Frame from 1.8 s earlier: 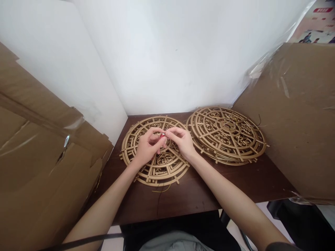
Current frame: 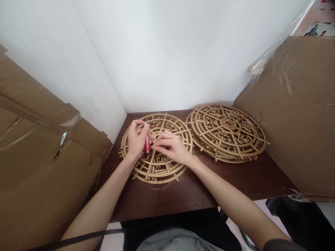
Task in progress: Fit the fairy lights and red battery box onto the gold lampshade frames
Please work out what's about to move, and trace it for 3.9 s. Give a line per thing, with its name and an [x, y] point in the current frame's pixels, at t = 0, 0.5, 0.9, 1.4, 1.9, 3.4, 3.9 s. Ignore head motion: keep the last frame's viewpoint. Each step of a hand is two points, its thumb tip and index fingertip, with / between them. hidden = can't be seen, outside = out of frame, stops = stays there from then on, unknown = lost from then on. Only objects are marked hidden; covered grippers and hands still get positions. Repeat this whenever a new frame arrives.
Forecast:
left hand: [151, 125]/[146, 125] [150, 125]/[145, 125] [151, 126]/[145, 125] [152, 126]/[146, 126] [152, 127]/[146, 126] [156, 129]/[151, 128] [158, 131]/[153, 129]
right hand: [153, 149]/[152, 151] [154, 151]/[156, 154] [154, 151]/[159, 154] [156, 151]/[161, 154] [155, 150]/[160, 153] [156, 155]/[153, 137] [156, 156]/[153, 138]

